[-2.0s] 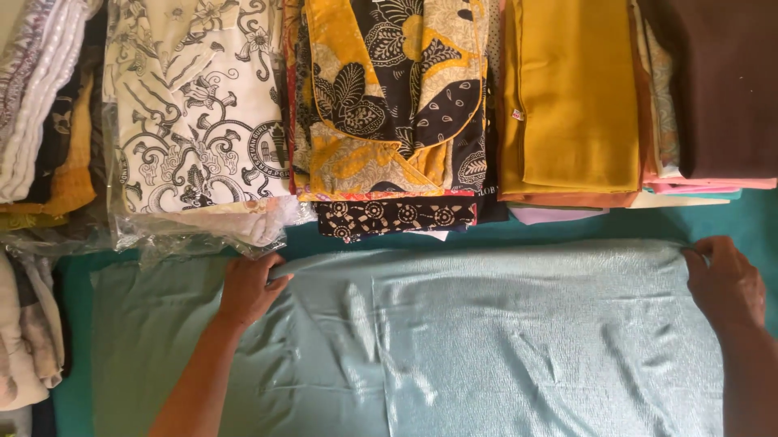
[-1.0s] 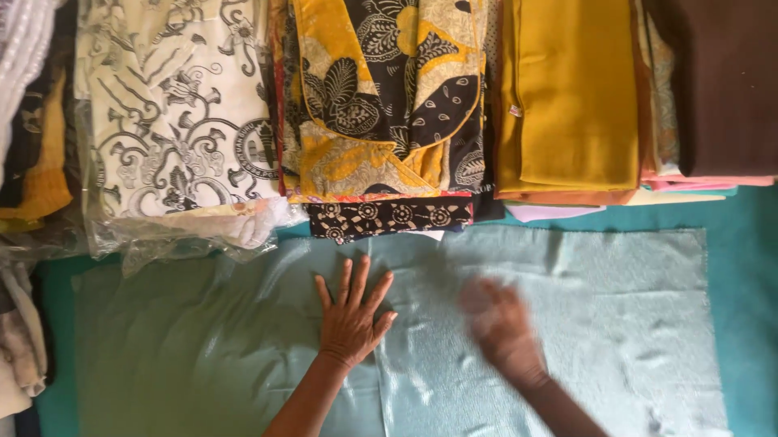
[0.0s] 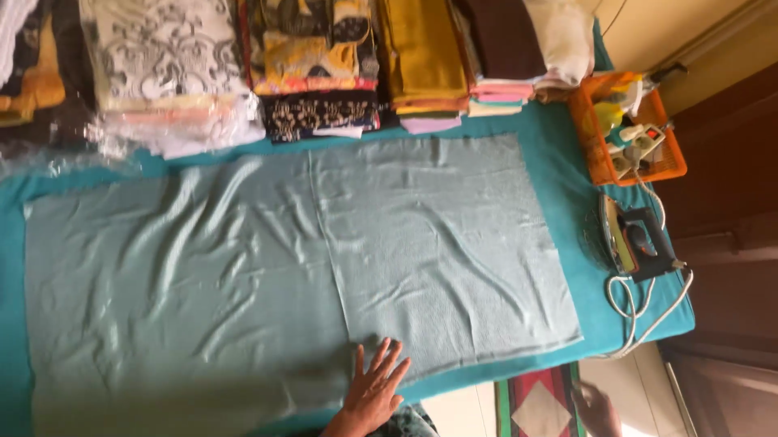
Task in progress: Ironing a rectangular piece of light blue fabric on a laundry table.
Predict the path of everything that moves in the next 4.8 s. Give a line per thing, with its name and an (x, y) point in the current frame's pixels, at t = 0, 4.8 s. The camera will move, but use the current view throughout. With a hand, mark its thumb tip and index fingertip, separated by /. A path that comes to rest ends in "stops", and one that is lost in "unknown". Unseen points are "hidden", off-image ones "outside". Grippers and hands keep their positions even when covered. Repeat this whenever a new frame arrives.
right hand: (572, 390)/(575, 376) (621, 312)/(617, 310)

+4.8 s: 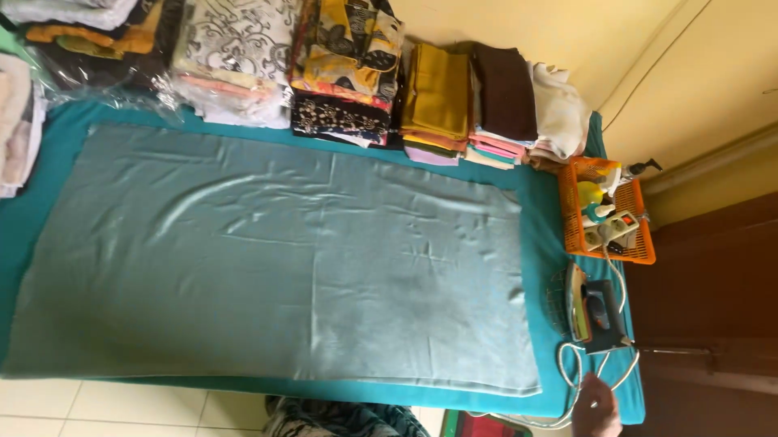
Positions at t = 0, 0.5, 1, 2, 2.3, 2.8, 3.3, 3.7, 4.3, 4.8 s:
corded clothes iron: (593, 311) (630, 341) (557, 337) (515, 393) (535, 396) (569, 401) (448, 378) (463, 384) (577, 399) (422, 346)
right hand: (593, 381)/(591, 378) (635, 345)/(653, 329) (573, 353)/(576, 336) (536, 411)/(532, 393) (561, 414)/(554, 392) (582, 415)/(586, 402) (453, 395)/(455, 378) (465, 406)/(474, 381) (576, 401)/(581, 406) (425, 364)/(437, 341)

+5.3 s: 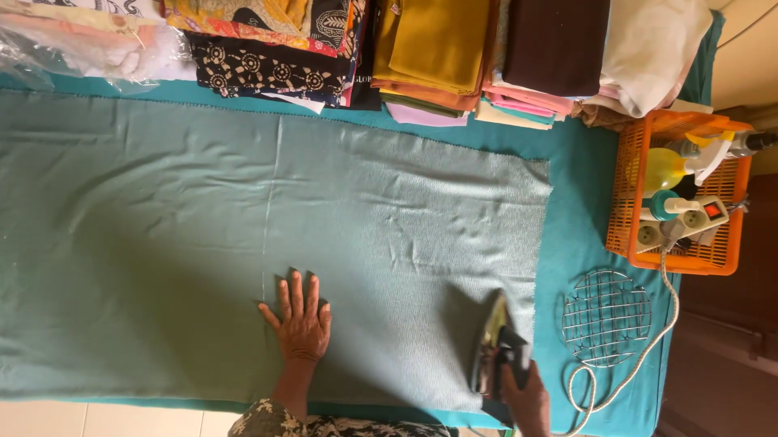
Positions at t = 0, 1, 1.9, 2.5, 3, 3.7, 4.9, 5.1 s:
corded clothes iron: (500, 352) (463, 294) (389, 303) (472, 239) (479, 230) (403, 244) (493, 194) (501, 213)
left hand: (327, 306)/(313, 278) (338, 290)/(321, 263) (329, 276)/(308, 251) (333, 277)/(313, 251) (330, 272)/(306, 247) (348, 279)/(328, 250) (350, 276)/(333, 246) (351, 274)/(333, 245)
right hand: (502, 368)/(513, 365) (470, 314)/(483, 300) (396, 326)/(399, 305) (480, 254)/(490, 243) (483, 250)/(493, 239) (406, 261)/(417, 251) (497, 193)/(506, 198) (499, 222)/(512, 224)

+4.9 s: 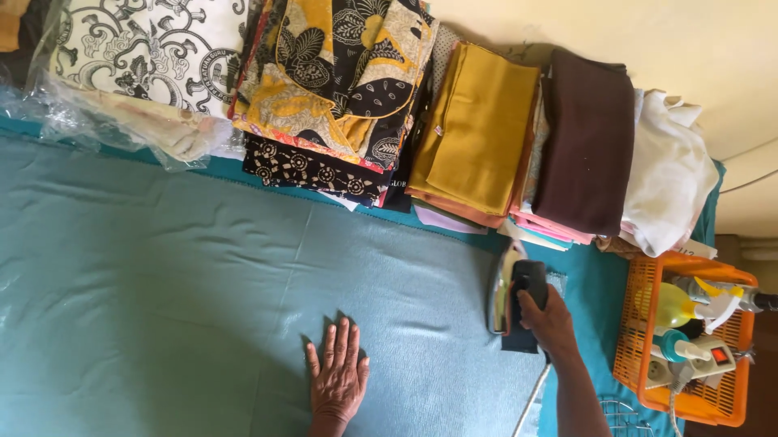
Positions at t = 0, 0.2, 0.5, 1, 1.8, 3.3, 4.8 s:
corded clothes iron: (517, 295) (523, 315) (447, 361) (473, 343) (563, 306) (451, 411) outside
left hand: (366, 360)/(353, 327) (366, 358)/(353, 326) (367, 358)/(353, 327) (412, 326)/(406, 292) (412, 325)/(407, 291) (405, 349)/(404, 313) (386, 395)/(399, 360)
right hand: (522, 296)/(529, 300) (522, 325)/(533, 327) (450, 379)/(463, 361) (473, 363)/(488, 349) (571, 307)/(575, 316) (448, 422)/(460, 417) outside

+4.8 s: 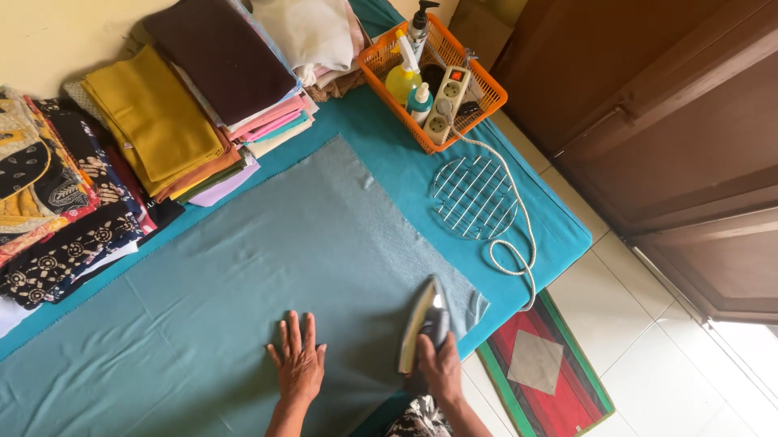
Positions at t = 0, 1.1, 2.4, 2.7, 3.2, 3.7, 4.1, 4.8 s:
light blue rectangular fabric: (219, 334) (219, 334) (219, 334) (219, 334) (219, 334) (219, 334) (220, 375) (218, 361)
corded clothes iron: (425, 330) (495, 339) (461, 330) (496, 326) (493, 308) (359, 383) (350, 391) (326, 435)
left hand: (324, 346)/(308, 315) (353, 374)/(335, 339) (379, 376)/(352, 354) (385, 372)/(357, 350) outside outside outside outside
right hand: (422, 339)/(429, 341) (506, 332)/(502, 337) (459, 342)/(470, 334) (498, 342)/(512, 335) (496, 325)/(503, 313) (363, 389)/(368, 373) (355, 403)/(359, 384) outside/(338, 426)

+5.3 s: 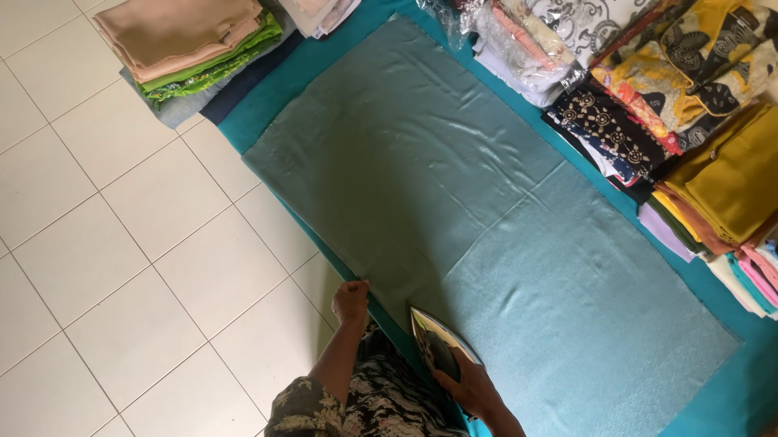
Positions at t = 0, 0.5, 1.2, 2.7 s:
light blue rectangular fabric: (472, 243) (474, 248) (473, 244) (450, 225)
corded clothes iron: (440, 347) (424, 337) (435, 344) (499, 328)
left hand: (368, 281)/(361, 285) (367, 284)/(362, 288) (362, 288)/(358, 291) (405, 284)/(414, 250)
right hand: (434, 373)/(444, 354) (415, 359)/(424, 339) (431, 363)/(437, 348) (502, 337)/(505, 344)

